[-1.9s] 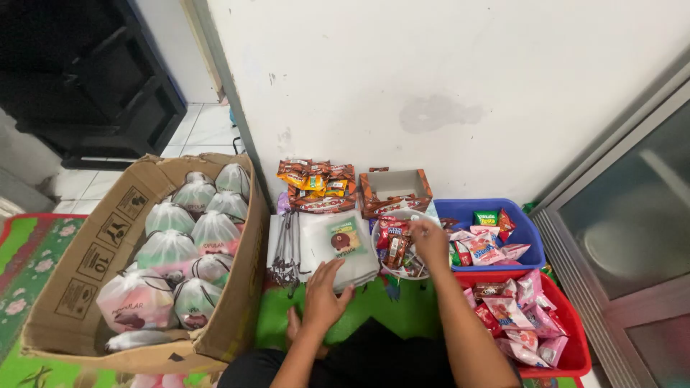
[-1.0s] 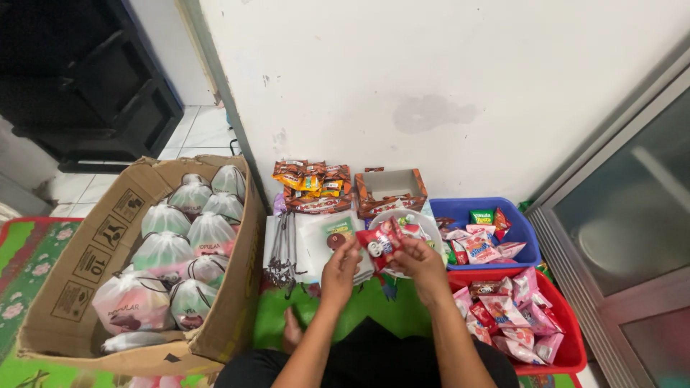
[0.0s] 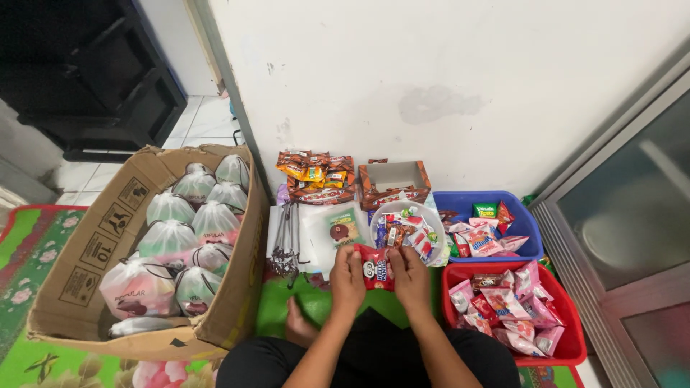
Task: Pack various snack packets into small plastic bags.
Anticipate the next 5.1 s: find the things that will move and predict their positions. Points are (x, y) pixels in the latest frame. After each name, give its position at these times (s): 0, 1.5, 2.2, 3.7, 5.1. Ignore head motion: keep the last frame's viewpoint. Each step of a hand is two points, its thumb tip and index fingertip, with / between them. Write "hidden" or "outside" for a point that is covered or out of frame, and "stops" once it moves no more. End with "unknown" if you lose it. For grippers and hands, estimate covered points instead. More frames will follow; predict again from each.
translucent drawstring bag with bear print: (336, 232) (337, 237) (339, 235) (346, 242) (343, 246)
red snack packet: (375, 267) (371, 295) (362, 266) (335, 247) (327, 232)
left hand: (356, 253)/(361, 258) (343, 288)/(342, 266) (342, 270)/(347, 259) (356, 256)/(336, 242) (336, 244)/(337, 245)
right hand: (393, 252)/(393, 265) (381, 301)/(385, 296) (366, 272)/(370, 271) (357, 266)/(347, 264) (359, 251)/(360, 229)

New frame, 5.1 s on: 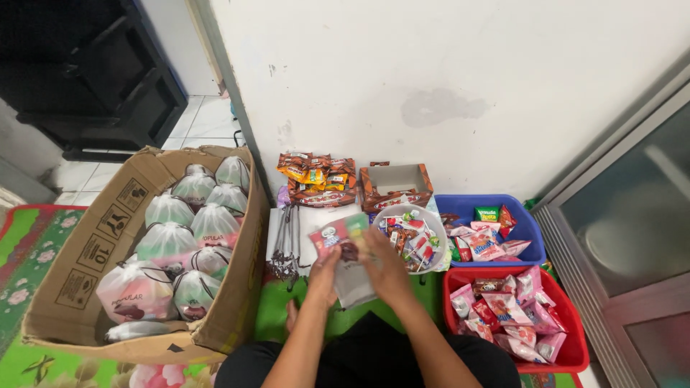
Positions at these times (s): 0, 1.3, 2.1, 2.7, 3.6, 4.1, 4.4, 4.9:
brown-orange snack bar: (397, 242) (395, 247) (382, 267) (387, 291) (391, 294) (369, 259) (367, 256) hidden
left hand: (338, 248)/(338, 249) (367, 259)/(358, 234) (363, 253)/(369, 252) (360, 274)/(360, 267) (361, 279)/(365, 273) (364, 287)/(373, 273) (364, 289)/(373, 278) (370, 282)/(372, 278)
right hand: (360, 255)/(362, 233) (400, 239)/(403, 224) (401, 255)/(395, 258) (405, 299)/(402, 299) (407, 302)/(407, 299) (377, 273)/(379, 270) (373, 280)/(375, 271) (363, 264)/(360, 252)

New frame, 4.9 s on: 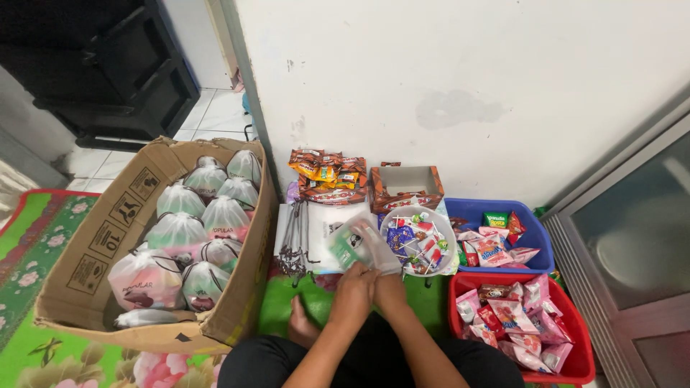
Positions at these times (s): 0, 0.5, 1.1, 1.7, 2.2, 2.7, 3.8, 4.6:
translucent drawstring bag with bear print: (362, 245) (360, 251) (354, 247) (350, 246) (347, 246) (342, 244) (354, 236) (351, 233)
purple-wrapped lollipop: (402, 236) (402, 236) (402, 236) (402, 236) (402, 236) (402, 236) (402, 232) (387, 246)
left hand: (377, 278)/(379, 274) (337, 269)/(329, 260) (346, 251)/(338, 248) (334, 254)/(334, 248) (330, 254)/(331, 248) (326, 254)/(326, 243) (365, 258)/(358, 233) (383, 244)/(378, 235)
right hand: (370, 260)/(368, 248) (345, 259)/(347, 231) (338, 266)/(337, 260) (358, 296)/(354, 284) (358, 290)/(362, 284) (381, 291)/(372, 281) (409, 235)/(406, 231) (390, 263)/(388, 240)

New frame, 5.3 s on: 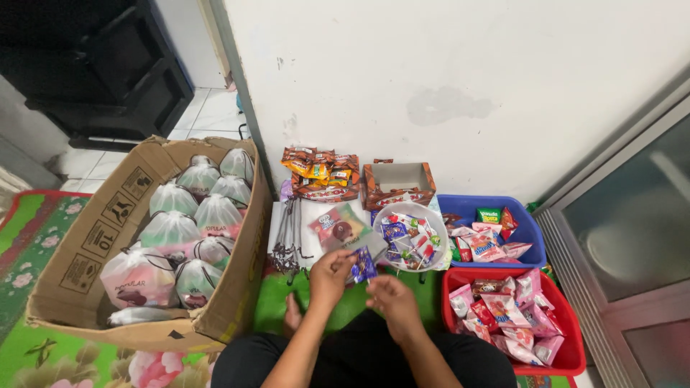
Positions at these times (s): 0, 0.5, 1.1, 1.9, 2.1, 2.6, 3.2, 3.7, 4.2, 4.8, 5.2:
translucent drawstring bag with bear print: (346, 232) (348, 236) (346, 238) (349, 240) (349, 240) (342, 241) (341, 242) (338, 247) (340, 243) (337, 243) (336, 227)
purple-wrapped lollipop: (363, 265) (384, 282) (371, 263) hidden hidden hidden hidden hidden hidden hidden hidden
left hand: (354, 259)/(354, 253) (358, 284)/(359, 261) (348, 275)/(354, 266) (351, 279)/(361, 268) (349, 281)/(362, 268) (347, 281)/(346, 262) (323, 276)/(324, 272) (303, 295)/(307, 291) (281, 288)/(285, 286) (309, 278)/(314, 277) (329, 259)/(310, 206)
right hand: (369, 287)/(370, 284) (396, 309)/(395, 306) (380, 283)/(378, 279) (368, 272)/(368, 260) (363, 274)/(363, 261) (351, 272)/(349, 262) (379, 266)/(378, 261) (389, 272)/(387, 269) (413, 266)/(413, 266) (348, 285)/(335, 247) (352, 223)/(341, 209)

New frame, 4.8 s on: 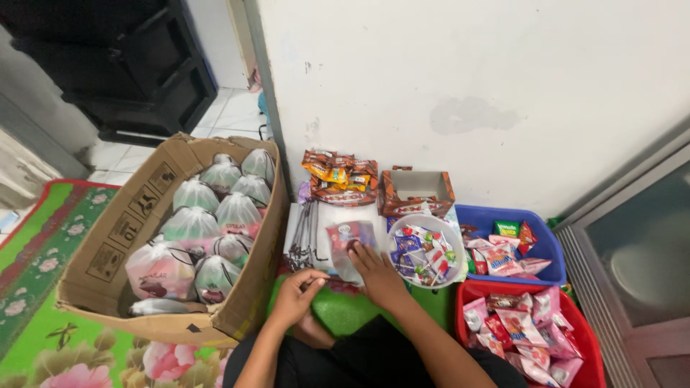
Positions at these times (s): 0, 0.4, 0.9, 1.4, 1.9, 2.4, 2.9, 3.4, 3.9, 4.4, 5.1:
translucent drawstring bag with bear print: (353, 247) (352, 231) (369, 229) (361, 215) (333, 196) (222, 124) (212, 140) (223, 146) stops
left hand: (323, 280)/(328, 279) (344, 262)/(328, 209) (372, 252)/(351, 207) (363, 233)/(342, 206) (327, 211)/(315, 181) (213, 133)/(205, 125) (188, 145)/(190, 136) (202, 146)/(174, 126) (317, 221)/(318, 224) (321, 228)/(321, 227) (346, 273)/(355, 264)
right hand: (361, 289)/(350, 251) (369, 228)/(359, 213) (366, 205)/(370, 200) (363, 221)/(380, 191) (342, 222)/(351, 192) (369, 216)/(373, 196) (391, 240)/(389, 226) (387, 250)/(387, 237) (354, 275)/(352, 249) (357, 274)/(354, 248) (363, 299)/(355, 275)

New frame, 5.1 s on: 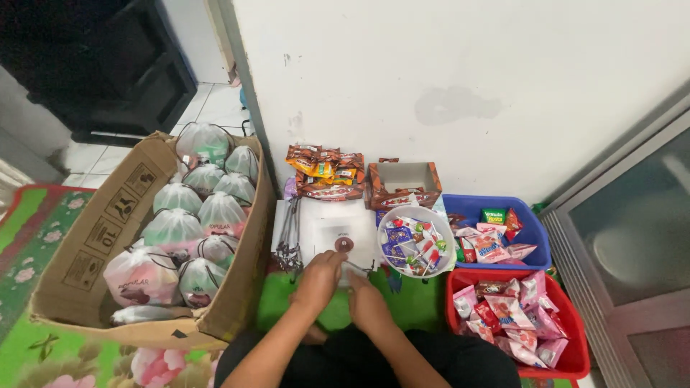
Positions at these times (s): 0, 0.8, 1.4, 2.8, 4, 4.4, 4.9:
translucent drawstring bag with bear print: (343, 246) (337, 223) (342, 232) stops
green snack packet: hidden hidden hidden hidden (418, 230) (417, 235) (431, 219)
left hand: (336, 268)/(345, 258) (344, 259)/(350, 254) (363, 250)/(361, 232) (362, 250)/(363, 231) (402, 232)/(402, 231) (401, 231)/(399, 227) (396, 237)/(400, 226)
right hand: (354, 293)/(346, 269) (364, 269)/(355, 256) (479, 249)/(476, 244) (456, 250)/(465, 243) (441, 240)/(443, 236) (445, 244)/(446, 237) (431, 227)/(439, 207)

